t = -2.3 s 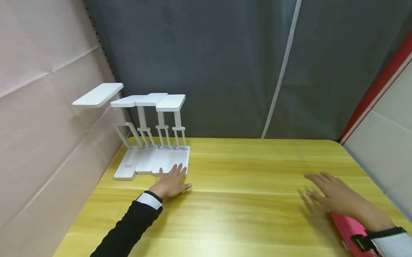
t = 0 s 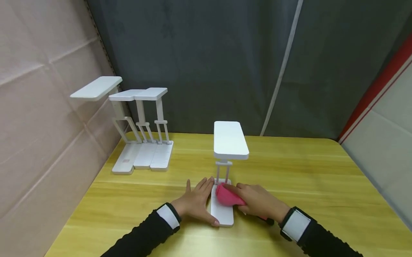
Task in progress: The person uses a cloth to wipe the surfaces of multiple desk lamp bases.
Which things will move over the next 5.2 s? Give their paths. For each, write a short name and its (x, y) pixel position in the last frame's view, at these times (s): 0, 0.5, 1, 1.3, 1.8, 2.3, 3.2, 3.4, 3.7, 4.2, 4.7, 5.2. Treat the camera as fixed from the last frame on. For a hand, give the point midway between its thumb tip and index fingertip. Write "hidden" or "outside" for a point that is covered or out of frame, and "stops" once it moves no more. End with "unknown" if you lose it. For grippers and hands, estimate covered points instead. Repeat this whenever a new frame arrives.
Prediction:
pink cloth: (230, 197) (237, 228) (221, 192) (222, 203) (234, 220) (234, 197) (246, 179) (241, 183) (241, 190) (248, 220) (244, 182) (244, 204)
right hand: (233, 199) (239, 226) (224, 194) (224, 206) (234, 219) (236, 199) (247, 183) (245, 184) (244, 192) (251, 221) (247, 186) (248, 206)

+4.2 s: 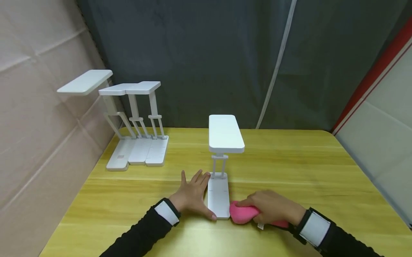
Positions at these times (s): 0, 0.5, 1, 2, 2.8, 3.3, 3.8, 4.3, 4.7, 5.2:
pink cloth: (245, 213) (240, 176) (240, 198) (218, 232) (212, 234) (237, 235) (227, 187) (233, 217) (221, 191) (216, 204)
right hand: (247, 214) (243, 179) (244, 200) (224, 237) (215, 244) (242, 232) (231, 189) (236, 217) (224, 193) (222, 206)

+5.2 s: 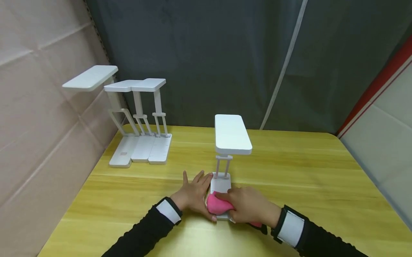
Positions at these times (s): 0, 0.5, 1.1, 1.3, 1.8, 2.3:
pink cloth: (220, 204) (229, 191) (233, 207) (235, 224) (224, 187) hidden
right hand: (225, 207) (233, 194) (237, 208) (237, 225) (227, 190) unknown

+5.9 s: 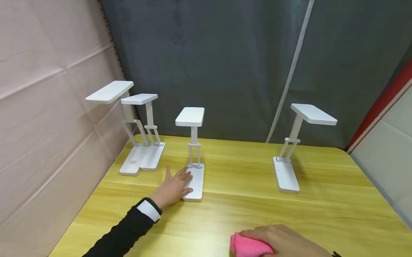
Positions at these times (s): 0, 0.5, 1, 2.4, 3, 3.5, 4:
white folding desk lamp: (194, 145) (221, 159) (236, 164) stops
pink cloth: (250, 246) (250, 246) (250, 215) (240, 195) (246, 221) (239, 202) (232, 204)
left hand: (194, 185) (222, 205) (230, 206) (228, 206) unknown
right hand: (249, 251) (249, 249) (252, 216) (244, 200) (249, 221) (241, 206) (237, 207)

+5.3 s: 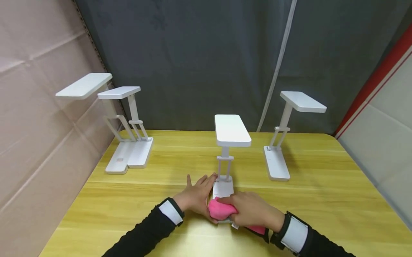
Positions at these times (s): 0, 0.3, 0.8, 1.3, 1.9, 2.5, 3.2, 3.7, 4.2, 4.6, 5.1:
pink cloth: (222, 210) (233, 218) (233, 192) (241, 223) (240, 181) (248, 217) (241, 184) (248, 215) (243, 181) (243, 193) (247, 235)
right hand: (227, 212) (233, 218) (238, 196) (243, 224) (247, 182) (255, 216) (247, 186) (253, 215) (250, 184) (249, 194) (250, 233)

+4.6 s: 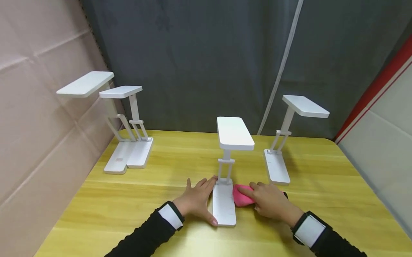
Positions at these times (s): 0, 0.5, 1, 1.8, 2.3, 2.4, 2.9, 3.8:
pink cloth: (243, 196) (247, 239) (220, 240) (217, 240) (238, 239) (244, 239) (232, 191) (233, 201)
right hand: (249, 197) (250, 237) (226, 244) (222, 246) (246, 240) (250, 235) (238, 192) (236, 204)

